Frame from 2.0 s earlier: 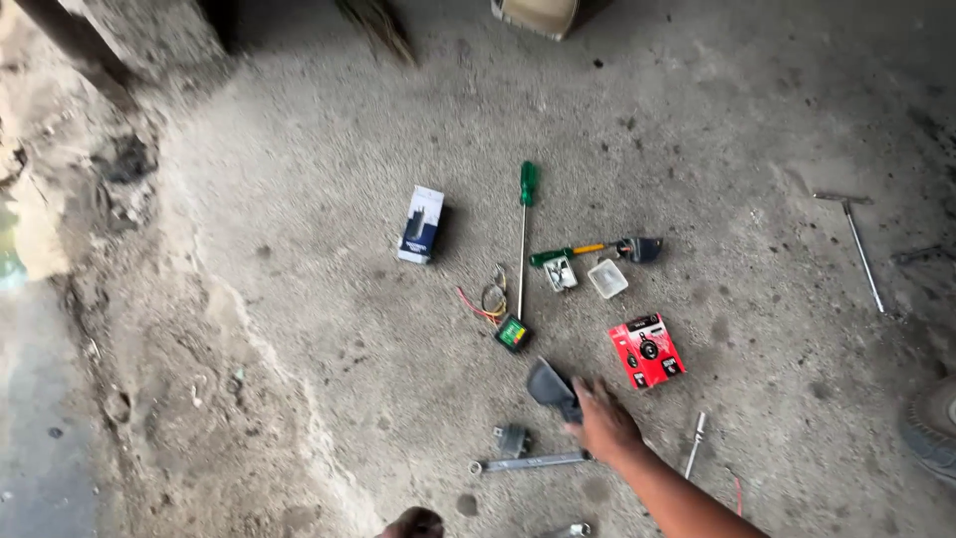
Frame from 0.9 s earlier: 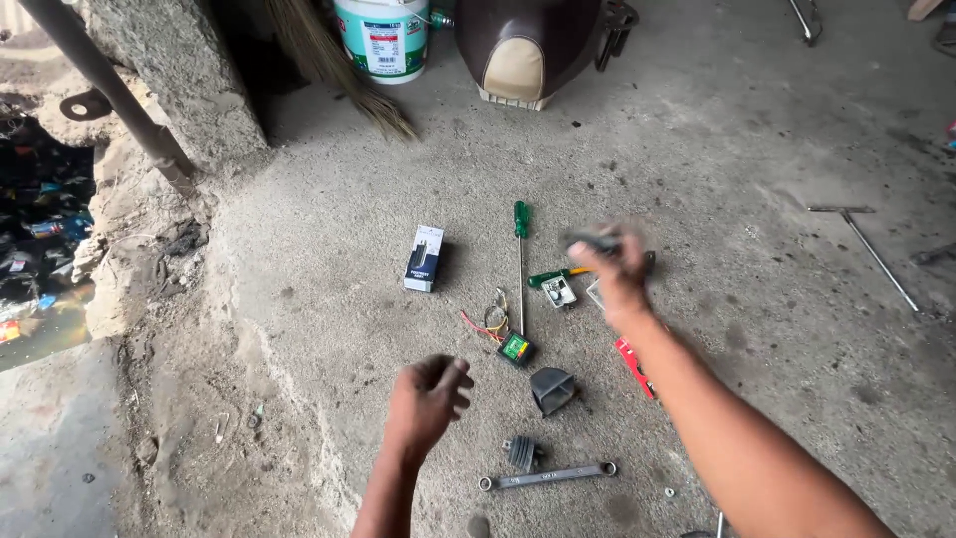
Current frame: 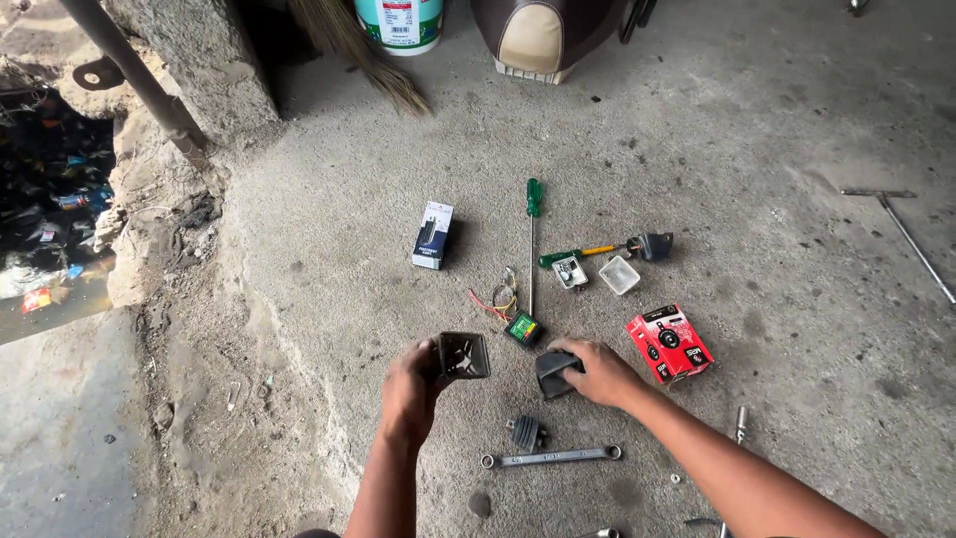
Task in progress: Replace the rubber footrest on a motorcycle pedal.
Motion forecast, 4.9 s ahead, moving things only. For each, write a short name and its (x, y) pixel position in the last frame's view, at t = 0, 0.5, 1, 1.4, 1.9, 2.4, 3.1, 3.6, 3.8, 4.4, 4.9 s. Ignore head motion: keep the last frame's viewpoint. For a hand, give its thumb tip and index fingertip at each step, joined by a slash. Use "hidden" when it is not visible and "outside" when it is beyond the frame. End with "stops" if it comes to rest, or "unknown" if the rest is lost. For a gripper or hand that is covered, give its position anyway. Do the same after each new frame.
black finned regulator block: (462, 356) (464, 389) (437, 363) (441, 371) (501, 366) (493, 370) stops
dark grey plastic cover: (557, 374) (553, 368) (540, 359) stops
blue and white footrest box: (433, 235) (433, 235) (433, 235) (433, 235) (433, 235) (433, 235) (428, 237) (395, 392) (409, 417) (394, 418) (376, 413)
green-handled screwdriver with yellow shaft sleeve: (587, 253) (587, 253) (587, 253) (587, 253) (587, 253) (587, 253) (587, 253) (587, 253) (587, 253) (580, 259) (582, 233)
left hand: (421, 343)/(443, 335) (469, 384)/(462, 367) (484, 409)/(457, 362) (457, 399)/(451, 366) (484, 387)/(501, 370) (467, 394)/(474, 382) (412, 391)/(416, 382) (363, 353)/(399, 357) (395, 372)/(405, 381) (367, 369)/(381, 377) (323, 369)/(359, 373)
right hand: (561, 378)/(553, 348) (567, 359)/(561, 346) (634, 347)/(692, 292) (668, 350)/(713, 304) (643, 345)/(681, 300) (575, 316)/(588, 277) (419, 275)/(433, 196) (412, 359)/(398, 286) (493, 270)/(482, 235) (551, 247)/(554, 233) (558, 238)/(562, 229)

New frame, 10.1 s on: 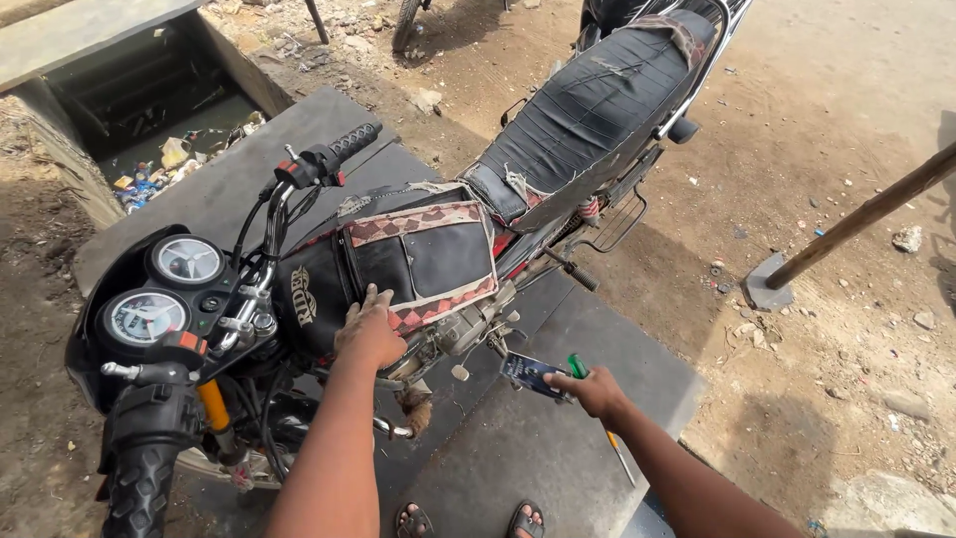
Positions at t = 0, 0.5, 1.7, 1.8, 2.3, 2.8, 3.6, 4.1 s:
blue and white footrest box: (536, 377) (450, 357) (535, 350) (533, 344) (506, 297) (398, 153) (400, 145) (412, 153)
green-handled screwdriver with yellow shaft sleeve: (603, 421) (524, 366) (576, 355) (581, 367) (559, 327) (499, 170) (518, 170) (520, 175)
left hand: (404, 343)/(388, 289) (388, 346)/(383, 289) (394, 355)/(389, 297) (393, 355)/(389, 298) (462, 264)/(483, 288) (393, 151)/(392, 158) (404, 148)/(403, 156) (412, 150)/(407, 167)
right hand: (550, 379)/(569, 397) (475, 392)/(479, 318) (543, 377)/(570, 360) (538, 378)/(563, 347) (510, 338)/(535, 294) (475, 174)/(492, 177) (482, 156)/(498, 166) (485, 152)/(498, 166)

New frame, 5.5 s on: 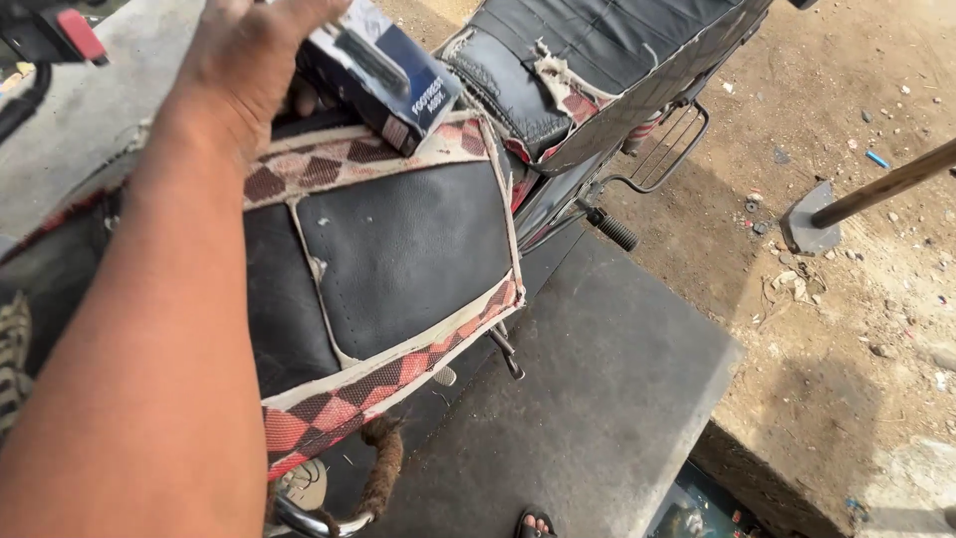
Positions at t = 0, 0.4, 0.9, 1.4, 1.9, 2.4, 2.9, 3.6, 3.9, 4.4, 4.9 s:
blue and white footrest box: (376, 72) (465, 340) (501, 452) (446, 366) (419, 380) stops
green-handled screwdriver with yellow shaft sleeve: hidden (565, 408) (588, 378) (548, 392) (510, 346) (510, 356) (514, 357) (515, 362) (515, 361) (525, 360) (535, 337)
left hand: outside/(330, 30) (535, 300)/(511, 286) (510, 451)/(503, 430) (439, 365)/(422, 365) (490, 382)/(480, 373) (495, 369)/(489, 362) (482, 375)/(477, 372) (480, 379)/(473, 376) (478, 380)/(470, 375) (497, 350)/(499, 350) (488, 343)/(492, 334)
right hand: outside/(565, 533) (550, 413)/(559, 411) (551, 365)/(565, 366) (531, 360)/(532, 361) (499, 317)/(494, 318) (501, 324)/(493, 321) (498, 332)/(492, 332) (498, 327)/(497, 334) (504, 333)/(501, 336) (508, 328)/(507, 334) (514, 321)/(513, 318)

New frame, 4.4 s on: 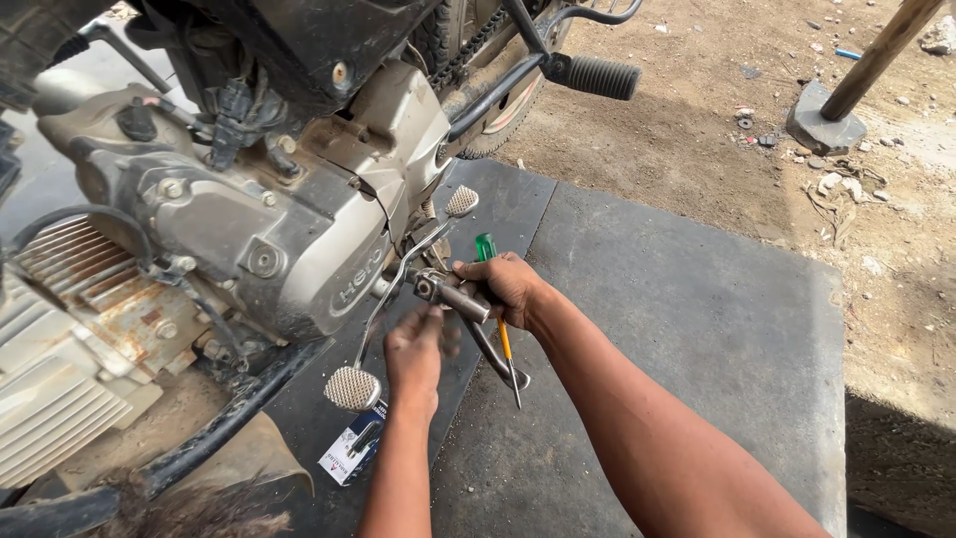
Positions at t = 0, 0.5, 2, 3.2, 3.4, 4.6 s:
green-handled screwdriver with yellow shaft sleeve: (502, 320) (509, 277) (484, 251) (512, 253) (515, 255) (496, 258)
left hand: (452, 327)/(457, 328) (426, 306)/(429, 290) (428, 275)/(435, 278) (424, 260)/(430, 273) (423, 259)/(430, 274) (412, 266)/(426, 263)
right hand: (453, 267)/(456, 281) (463, 257)/(460, 254) (461, 268)/(454, 271) (458, 235)/(466, 243) (451, 233)/(464, 244) (443, 249)/(449, 255)

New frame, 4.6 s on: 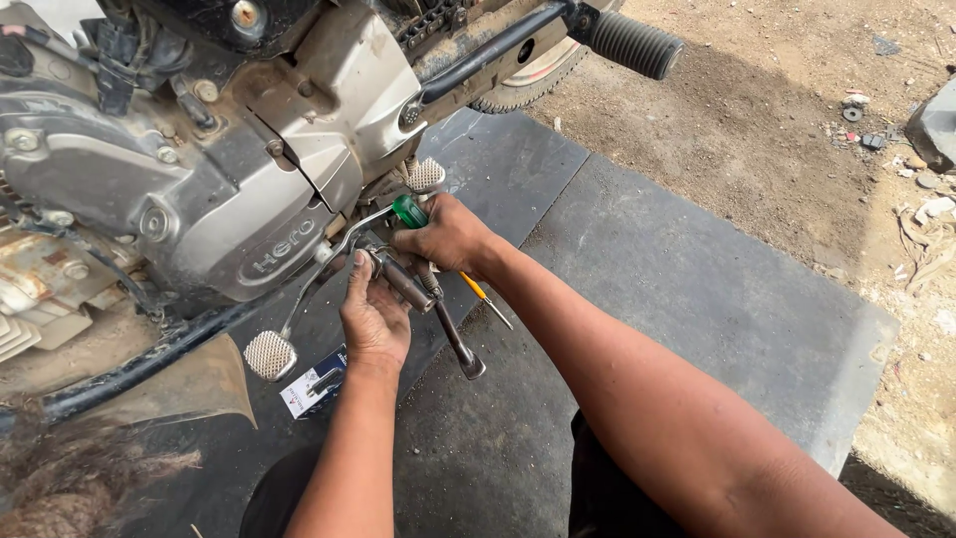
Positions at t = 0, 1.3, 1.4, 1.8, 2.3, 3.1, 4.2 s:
green-handled screwdriver with yellow shaft sleeve: (456, 265) (459, 263) (459, 264) (459, 264) (503, 271) (677, 225) (472, 283)
black metal side stand: (453, 330) (453, 330) (453, 330) (453, 330) (453, 330) (541, 161) (514, 131)
left hand: (357, 257)/(382, 251) (377, 259)/(394, 251) (379, 261)/(394, 252) (381, 261)/(394, 258) (389, 261)/(402, 265) (398, 257)/(412, 262) (387, 237)/(402, 242)
right hand: (393, 245)/(400, 252) (399, 238)/(413, 228) (400, 238)/(414, 234) (418, 247)/(423, 239) (435, 258)/(446, 254) (614, 211)/(611, 171) (417, 225)/(425, 241)

